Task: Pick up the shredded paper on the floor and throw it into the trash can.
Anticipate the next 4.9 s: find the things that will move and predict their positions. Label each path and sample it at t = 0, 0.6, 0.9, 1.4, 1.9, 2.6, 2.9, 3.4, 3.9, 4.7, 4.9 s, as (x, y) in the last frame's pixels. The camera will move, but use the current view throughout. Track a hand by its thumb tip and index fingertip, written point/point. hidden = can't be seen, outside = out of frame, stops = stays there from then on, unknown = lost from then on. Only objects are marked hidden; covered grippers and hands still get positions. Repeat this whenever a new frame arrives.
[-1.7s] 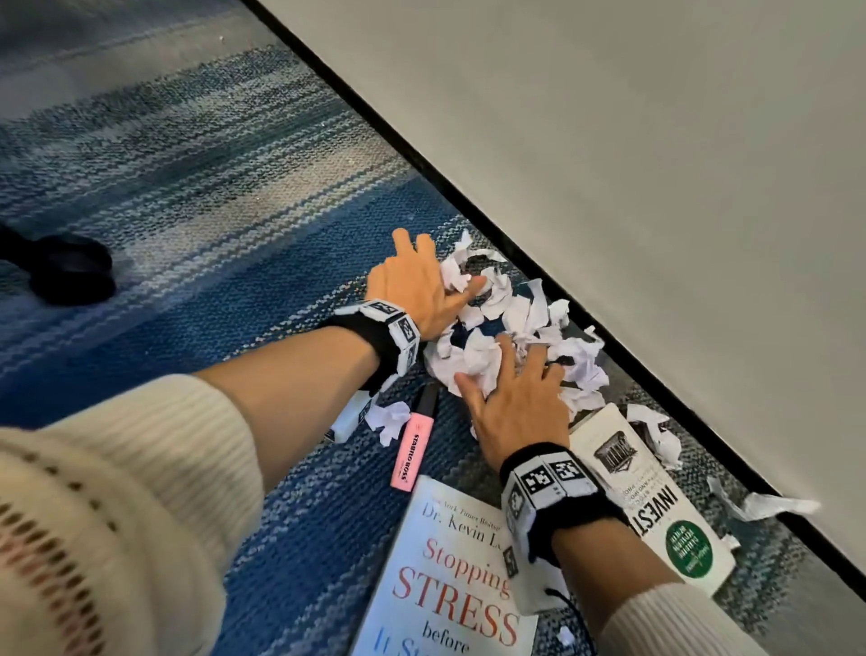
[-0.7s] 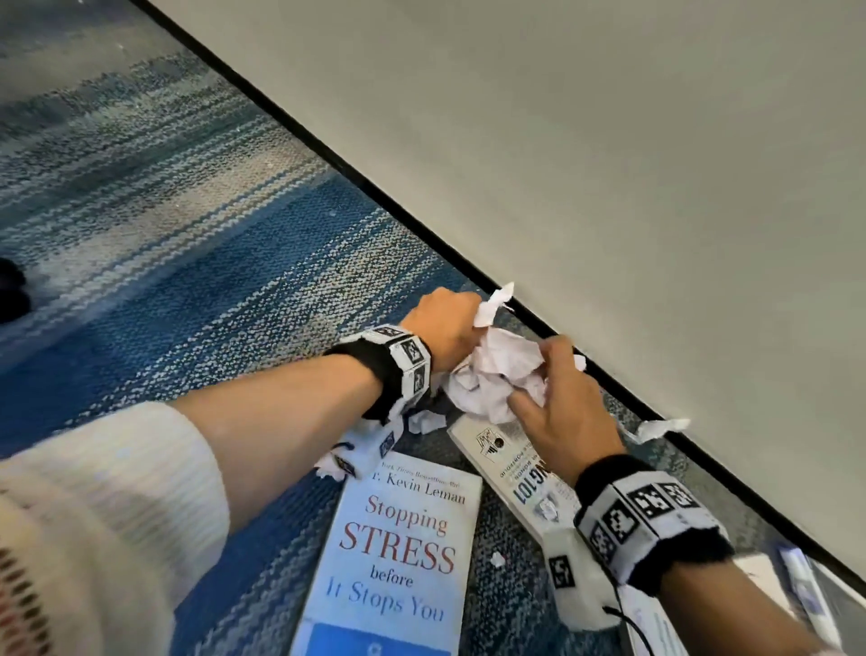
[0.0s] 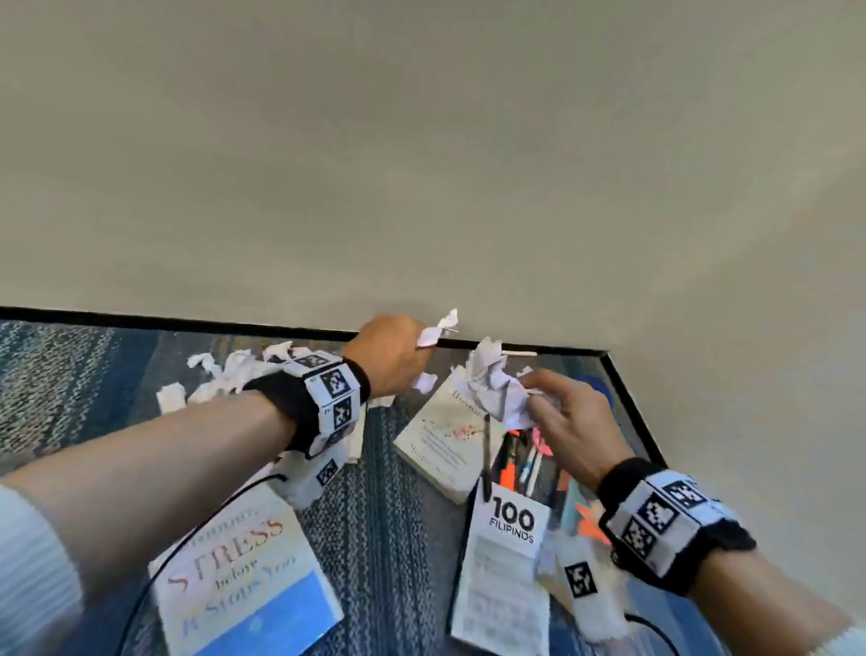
handful of torn white paper: (436, 331) outside outside outside outside hidden hidden hidden hidden hidden hidden
bunch of crumpled white paper scraps: (497, 384) outside outside outside outside hidden hidden hidden hidden hidden hidden
small white paper scraps: (237, 371) (237, 371) (237, 371) (237, 371) (237, 371) (237, 371) (237, 371) (237, 371) (237, 371) (254, 362) (251, 358)
left hand: (429, 338)/(412, 362) outside outside outside outside (378, 422)/(359, 423) (256, 428)/(245, 434) (120, 526)/(91, 488) (142, 558)/(134, 547) (277, 362)/(220, 357) (260, 353)/(233, 352)
right hand: (528, 398)/(509, 393) outside outside outside outside (509, 476)/(507, 473) (403, 478)/(405, 472) (334, 498)/(307, 483) (260, 459)/(256, 457) (369, 357)/(366, 357) (371, 377)/(395, 370)

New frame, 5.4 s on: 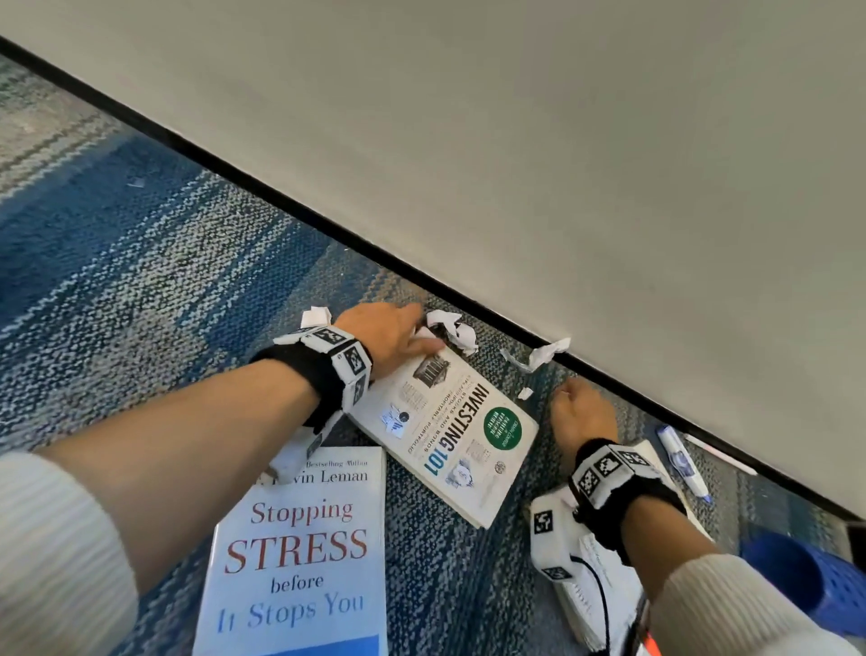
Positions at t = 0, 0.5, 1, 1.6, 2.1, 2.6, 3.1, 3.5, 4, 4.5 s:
small white paper scraps: (422, 329) (425, 347) (450, 339) hidden hidden hidden (467, 328) (481, 327) (740, 578) hidden
few white paper scraps: (545, 398) (541, 390) (537, 379) (472, 345) (464, 336) (689, 470) hidden hidden hidden hidden
left hand: (442, 340)/(413, 323) (438, 391)/(382, 373) (423, 324)/(437, 316) (449, 312)/(388, 337) (319, 321)/(296, 324) (468, 332)/(471, 323) (466, 342)/(464, 320) (477, 330)/(475, 323) (805, 649)/(763, 605) unknown
right hand: (562, 392)/(556, 399) (529, 386)/(537, 389) (548, 375)/(547, 363) (487, 317)/(501, 319) (461, 341)/(468, 343) (644, 466)/(675, 529) outside outside outside unknown

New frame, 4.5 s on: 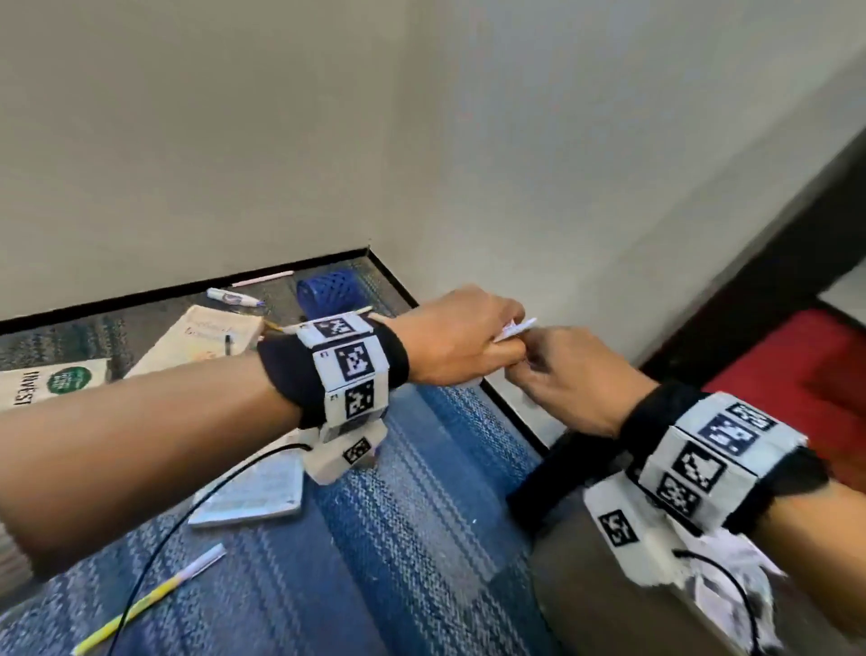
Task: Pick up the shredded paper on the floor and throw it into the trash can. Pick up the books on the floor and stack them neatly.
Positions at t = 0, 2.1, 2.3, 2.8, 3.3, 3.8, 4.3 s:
cream Unfinished Business book: (203, 341) (203, 341) (203, 341) (201, 353) (160, 352) (83, 407) outside
colorful paperback with orange spot: (346, 403) (346, 403) (346, 403) (343, 401) (339, 385) (202, 339) (93, 416)
left hand: (517, 341)/(497, 342) (127, 418)/(127, 409) (171, 400)/(167, 390) (203, 390)/(144, 353) (147, 365)/(123, 350) (45, 376)/(70, 398) (70, 498)/(9, 443)
right hand: (505, 359)/(525, 380) (321, 380)/(348, 372) (336, 399)/(360, 394) (311, 428)/(364, 447) (329, 393)/(339, 397) (220, 348)/(222, 346) (80, 440)/(101, 406)

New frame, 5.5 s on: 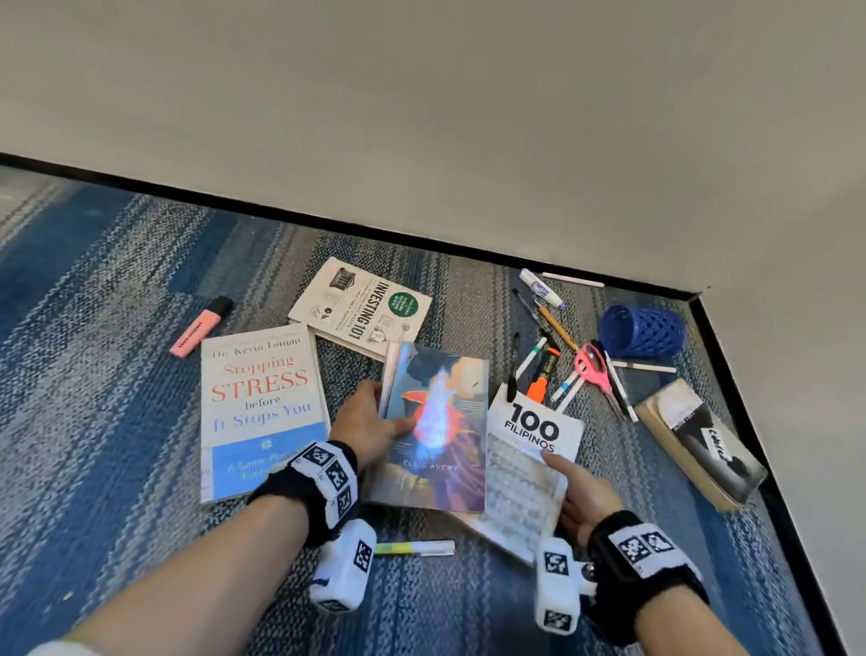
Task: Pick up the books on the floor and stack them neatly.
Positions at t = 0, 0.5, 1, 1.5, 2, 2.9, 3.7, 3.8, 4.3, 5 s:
cream Unfinished Business book: (390, 379) (360, 415) (360, 415) (360, 415) (360, 415) (360, 415) (396, 342) (401, 333) (424, 286) (398, 316)
colorful paperback with orange spot: (433, 430) (441, 454) hidden hidden hidden (452, 390) (436, 365) (434, 361) (423, 344) (410, 366)
white 100 Filipinos book: (525, 473) (541, 390) (438, 451) (442, 453) (437, 452) (516, 408) (444, 454) (445, 456) (458, 407) (409, 419)
white and blue Stopping Stress book: (262, 410) (262, 410) (262, 410) (280, 406) (293, 389) (356, 378) (390, 391) (392, 392) (439, 303) (410, 339)
left hand: (417, 420)/(390, 394) (420, 441)/(386, 417) (377, 421)/(385, 432) (281, 420)/(243, 424) (286, 391)/(268, 379) (343, 385)/(312, 369) (445, 441)/(378, 424) (447, 437)/(376, 423) (460, 417)/(404, 354) (383, 432)/(352, 355)
right hand: (533, 461)/(535, 477) (565, 357)/(579, 359) (460, 446)/(470, 452) (445, 406)/(490, 386) (426, 407)/(458, 414) (534, 343)/(514, 369) (459, 416)/(451, 435) (461, 408)/(450, 432) (466, 412)/(456, 387) (414, 437)/(417, 383)

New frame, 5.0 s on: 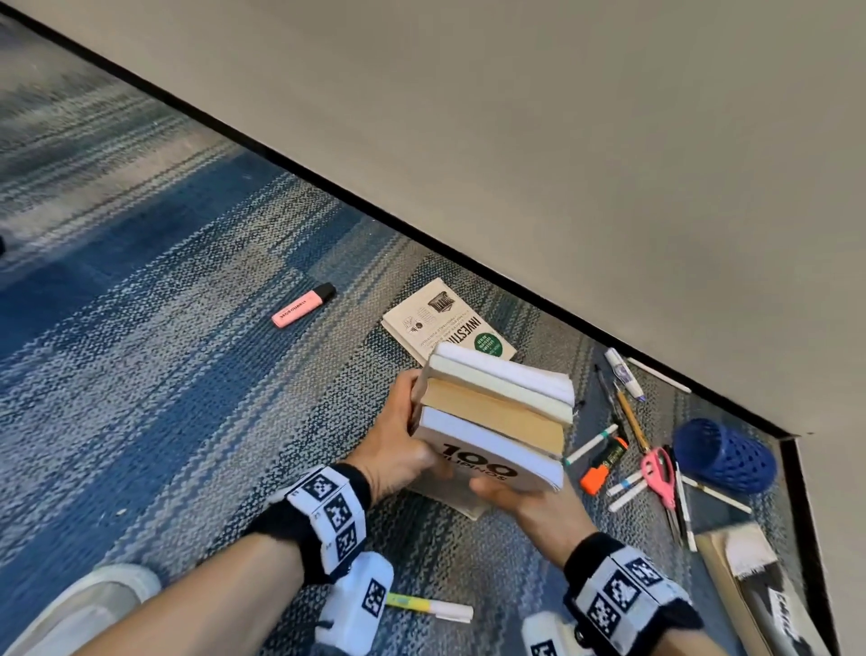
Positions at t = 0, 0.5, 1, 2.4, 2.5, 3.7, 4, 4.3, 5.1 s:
white 100 Filipinos book: (480, 467) (486, 500) (505, 529) (505, 529) (505, 529) (505, 529) (505, 529) (505, 529) hidden
white and blue Stopping Stress book: (498, 385) (442, 416) (443, 485) hidden hidden hidden hidden hidden hidden
Investing 101 book: (447, 322) (447, 322) (471, 337) (540, 374) (541, 366) (617, 385) (616, 371) (495, 442) (489, 498)
Wuthering Heights paperback: (765, 592) (765, 592) (765, 592) (807, 562) (817, 534) (625, 456) (597, 463) (552, 513) (551, 529)
left hand: (452, 470)/(443, 383) (486, 447)/(472, 468) (467, 336)/(413, 306) (501, 391)/(481, 376) (505, 376)/(481, 359) (578, 489)/(535, 405) (590, 476)/(540, 412) (557, 472)/(474, 482) (467, 472)/(387, 451)
right hand: (477, 485)/(491, 431) (509, 469)/(485, 496) (586, 482)/(574, 509) (825, 590)/(860, 634) outside (582, 464)/(623, 421) (588, 462)/(615, 424) (556, 463)/(559, 488) (552, 478)/(550, 473)

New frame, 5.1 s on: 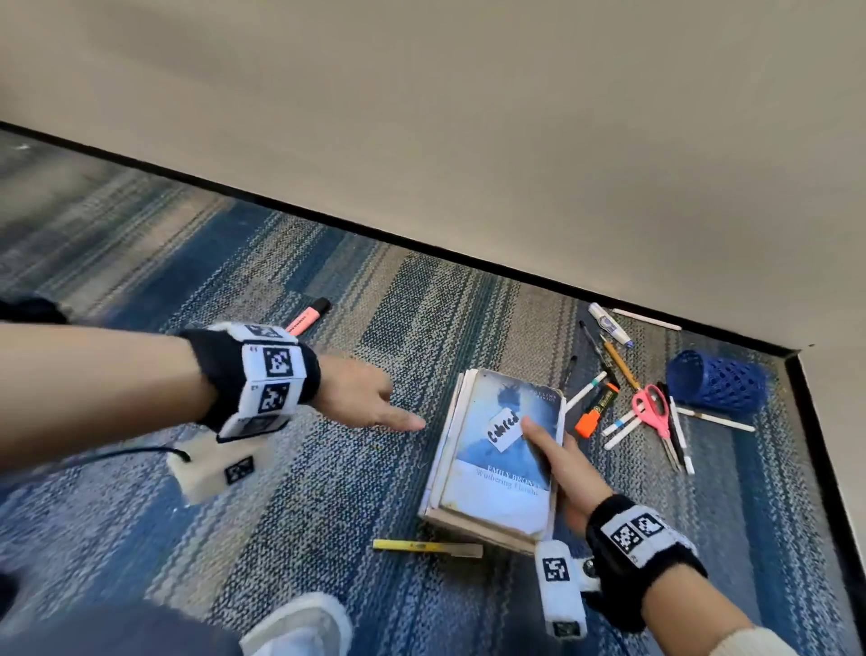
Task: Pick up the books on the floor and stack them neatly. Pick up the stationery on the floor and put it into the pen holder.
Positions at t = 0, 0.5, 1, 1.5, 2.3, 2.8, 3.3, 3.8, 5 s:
white 100 Filipinos book: hidden hidden (475, 396) (535, 186) hidden hidden hidden hidden hidden
Investing 101 book: (455, 440) (459, 407) (484, 413) (563, 166) hidden hidden hidden hidden hidden
Wuthering Heights paperback: (503, 453) (506, 454) (536, 458) (661, 268) hidden hidden hidden hidden hidden
left hand: (428, 420)/(370, 417) (485, 423)/(473, 451) (522, 427)/(475, 434) (621, 207)/(527, 241) unknown
right hand: (518, 419)/(533, 421) (528, 413)/(494, 418) (550, 426)/(516, 426) (708, 191)/(615, 246) unknown

